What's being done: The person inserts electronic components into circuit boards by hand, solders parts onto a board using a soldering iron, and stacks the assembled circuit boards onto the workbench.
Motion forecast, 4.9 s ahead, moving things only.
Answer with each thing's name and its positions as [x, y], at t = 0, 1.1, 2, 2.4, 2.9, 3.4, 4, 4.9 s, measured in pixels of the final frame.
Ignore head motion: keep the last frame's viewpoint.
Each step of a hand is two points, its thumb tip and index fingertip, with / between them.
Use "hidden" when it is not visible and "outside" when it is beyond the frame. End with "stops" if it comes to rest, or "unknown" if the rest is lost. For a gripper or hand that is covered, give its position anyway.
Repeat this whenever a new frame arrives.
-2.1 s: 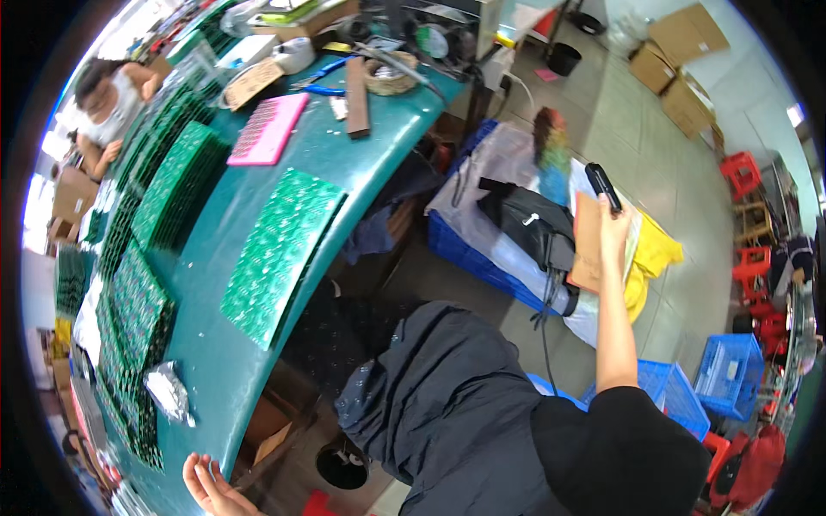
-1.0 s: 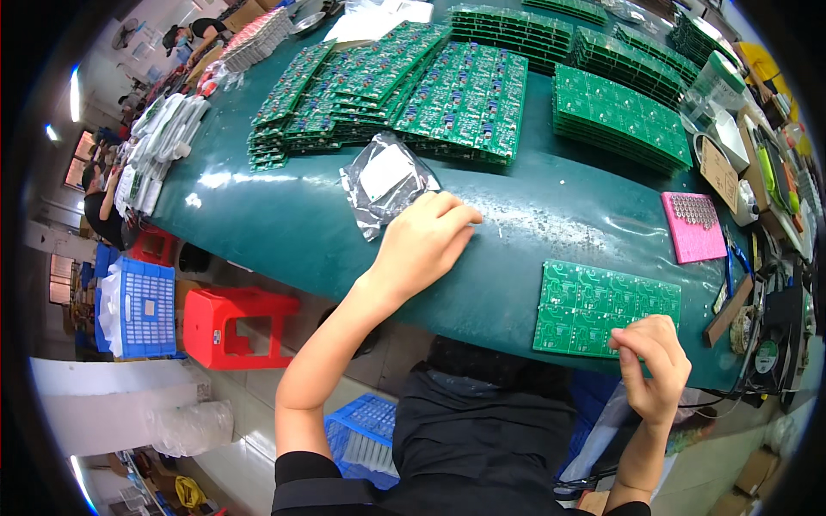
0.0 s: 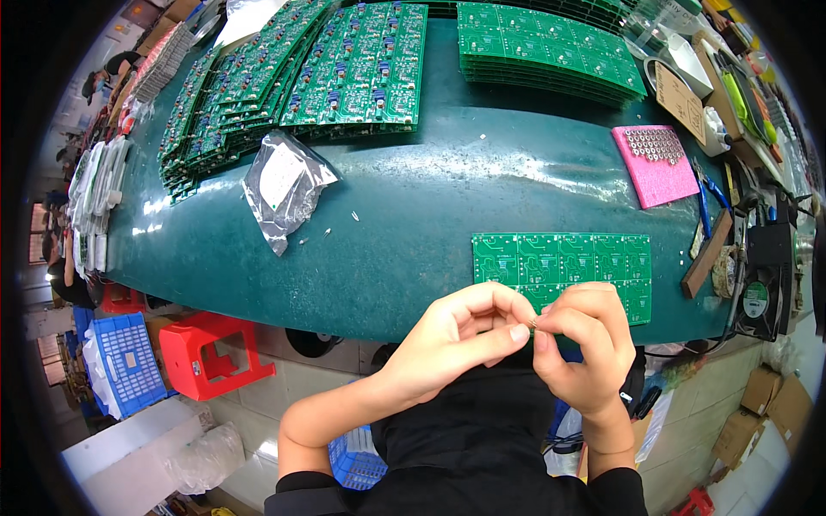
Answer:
small electronic component: [533, 328] [538, 283] [538, 283] hidden hidden hidden hidden hidden
small electronic component: [355, 215] [355, 215] [349, 218] [488, 270] [579, 294] [578, 278] [575, 278] [571, 278]
left hand: [521, 328]/[529, 324] [331, 217]/[332, 205] [350, 225]/[350, 212] [474, 271]/[476, 268] [552, 301]/[546, 267] [313, 227]/[308, 216] [326, 214]/[322, 210] [527, 286]/[524, 270]
right hand: [531, 326]/[541, 319] [547, 287]/[550, 280] [550, 285]/[552, 280] [559, 302]/[562, 284] [578, 296]/[585, 289] [580, 283]/[586, 280] unknown

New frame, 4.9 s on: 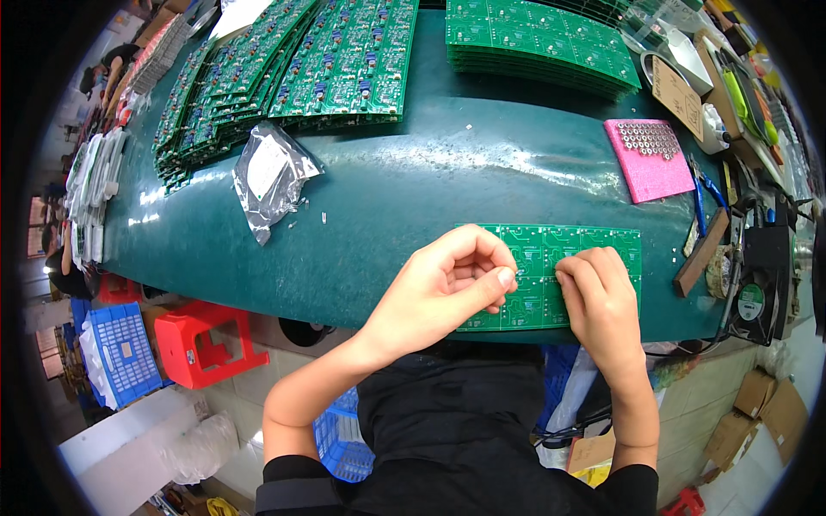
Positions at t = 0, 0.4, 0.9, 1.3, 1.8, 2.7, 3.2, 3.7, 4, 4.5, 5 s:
small electronic component: [516, 275] [552, 288] [580, 306] [595, 273] [593, 273] [590, 272] hidden hidden hidden hidden hidden
small electronic component: hidden hidden hidden hidden hidden [526, 288] [596, 296] [628, 274] stops
left hand: [508, 278]/[506, 262] [546, 280]/[542, 261] [567, 313]/[568, 291] [496, 285]/[503, 277] [300, 218]/[297, 207] [518, 279]/[518, 273] [595, 280]/[595, 291] [577, 293]/[578, 285] [343, 212]/[342, 198] [298, 215]/[294, 192] [328, 211]/[329, 196]
right hand: [565, 275]/[566, 269] [567, 290]/[575, 278] [580, 309]/[592, 299] [599, 278]/[607, 275] [598, 277]/[605, 274] [596, 276]/[601, 271] [605, 295]/[616, 278] [631, 277]/[640, 272] stops

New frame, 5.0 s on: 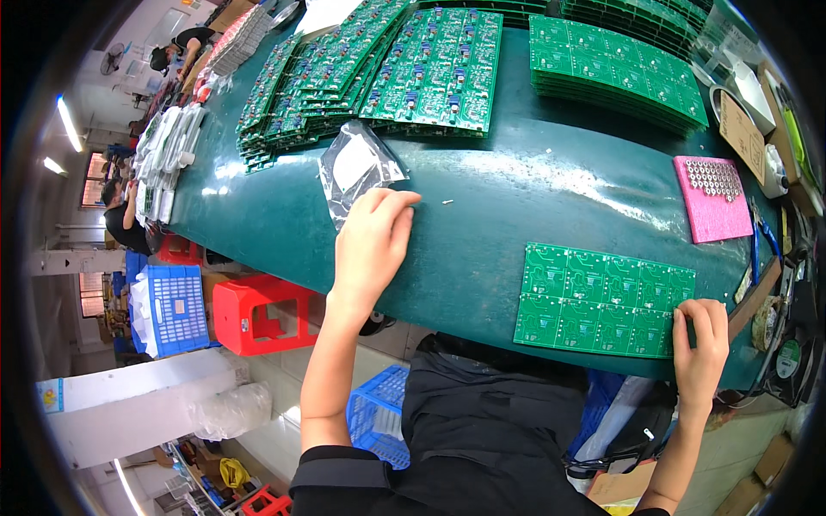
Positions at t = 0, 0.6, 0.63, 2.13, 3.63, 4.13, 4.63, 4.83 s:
small electronic component: hidden [508, 287] [515, 301] [536, 335] [530, 335] hidden hidden hidden
small electronic component: hidden hidden hidden hidden [497, 306] [548, 351] [579, 341] [572, 341]
left hand: [409, 211]/[411, 197] [494, 268]/[491, 269] [506, 286]/[505, 288] [387, 205]/[389, 197] [490, 306]/[493, 297] [540, 340]/[552, 317] [438, 229]/[437, 211] [397, 200]/[393, 180]
right hand: [682, 314]/[687, 311] [634, 339]/[645, 322] [608, 349]/[622, 331] [542, 340]/[543, 334] [537, 344]/[535, 332] [548, 357]/[557, 347] [582, 342]/[589, 342] [577, 342]/[582, 343]

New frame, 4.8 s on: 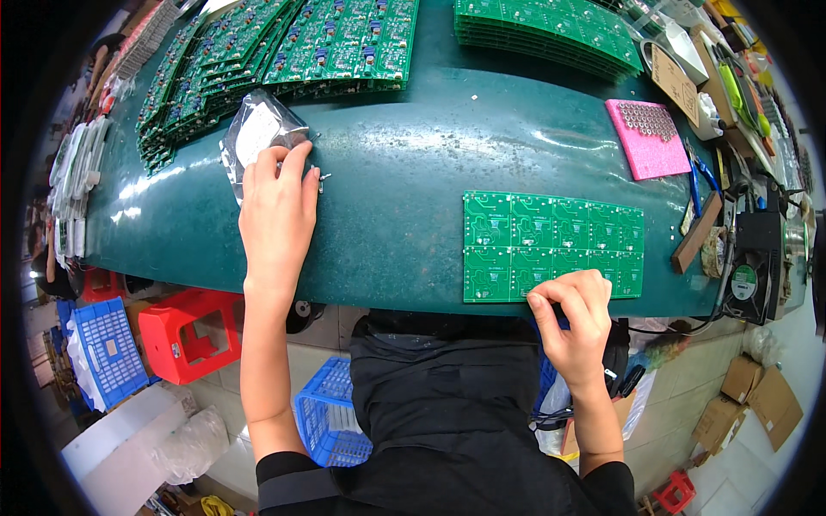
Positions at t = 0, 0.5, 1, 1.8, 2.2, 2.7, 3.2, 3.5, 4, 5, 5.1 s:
small electronic component: hidden hidden hidden [554, 318] [566, 294] [562, 293] [560, 294] [554, 294] hidden hidden hidden
small electronic component: hidden hidden hidden hidden hidden hidden hidden hidden [572, 320] [594, 293] [592, 293]
left hand: [312, 172]/[305, 150] [315, 170]/[310, 163] [409, 238]/[420, 227] [548, 320]/[555, 279] [337, 187]/[334, 177] [287, 175]/[292, 165] [292, 174]/[290, 168] [292, 172]/[287, 164] [565, 320]/[568, 288] [291, 182]/[288, 170] [289, 181]/[287, 171]
right hand: [533, 296]/[540, 295] [527, 298]/[535, 295] [525, 298]/[533, 296] [552, 322]/[562, 310] [570, 296]/[579, 294] [566, 297]/[575, 297] [559, 297]/[570, 297] [559, 300]/[567, 296] [587, 326]/[597, 309] [596, 297]/[607, 296] [596, 297]/[606, 296]

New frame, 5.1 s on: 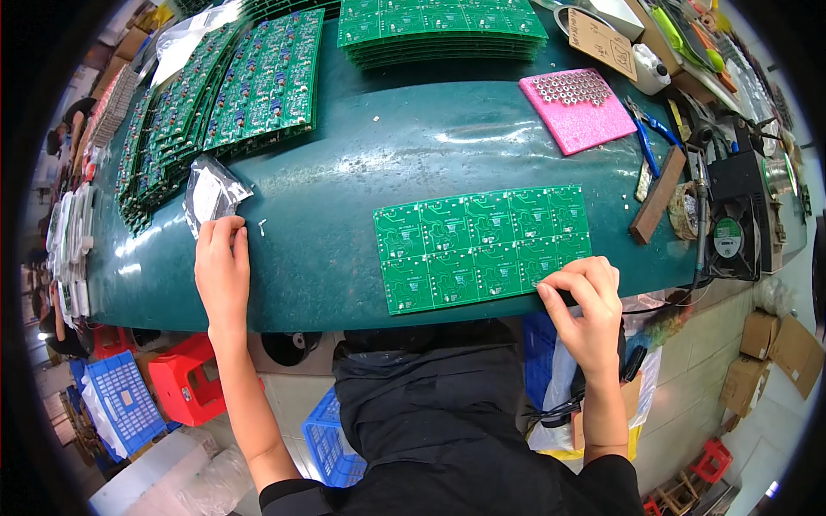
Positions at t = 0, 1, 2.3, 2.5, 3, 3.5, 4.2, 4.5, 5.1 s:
small electronic component: hidden hidden [318, 274] [328, 274] [368, 288] [421, 298] hidden hidden hidden
left hand: [240, 230]/[237, 222] [229, 236]/[231, 220] [312, 268]/[308, 255] [321, 269]/[316, 258] [366, 284]/[363, 275] [414, 290]/[412, 277] [483, 336]/[473, 331] [498, 355]/[486, 343] [503, 373]/[490, 345]
right hand: [543, 288]/[552, 285] [537, 290]/[545, 284] [544, 295]/[548, 285] [544, 295]/[546, 284] [540, 294]/[543, 285] [535, 295]/[541, 284] [496, 352]/[503, 345] [499, 336]/[504, 333] [507, 353]/[517, 346]

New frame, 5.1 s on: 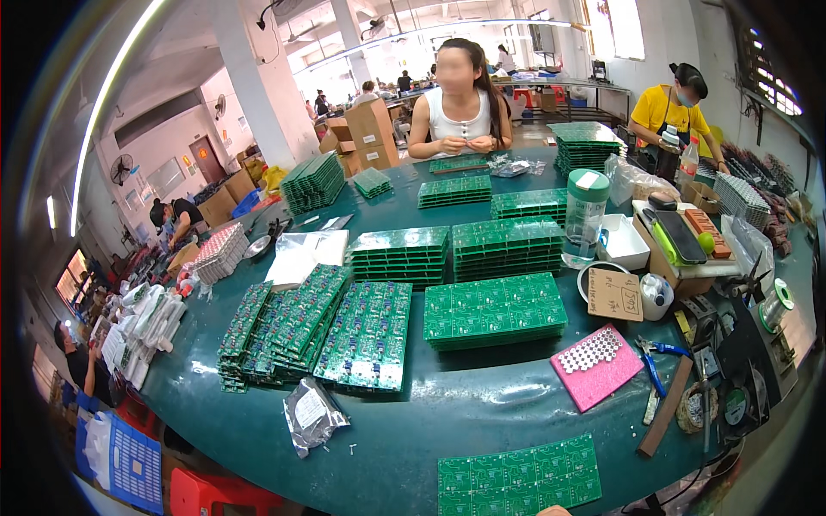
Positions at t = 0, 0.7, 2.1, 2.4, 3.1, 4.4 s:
small electronic component: hidden hidden [605, 490] [596, 492] [585, 498] hidden
left hand: outside outside outside/[520, 461] outside/[518, 460] [495, 515]/[514, 457] [509, 503]/[512, 436]
right hand: outside outside [608, 491]/[615, 488] [599, 493]/[605, 488] [587, 499]/[592, 495] [633, 461]/[633, 455]

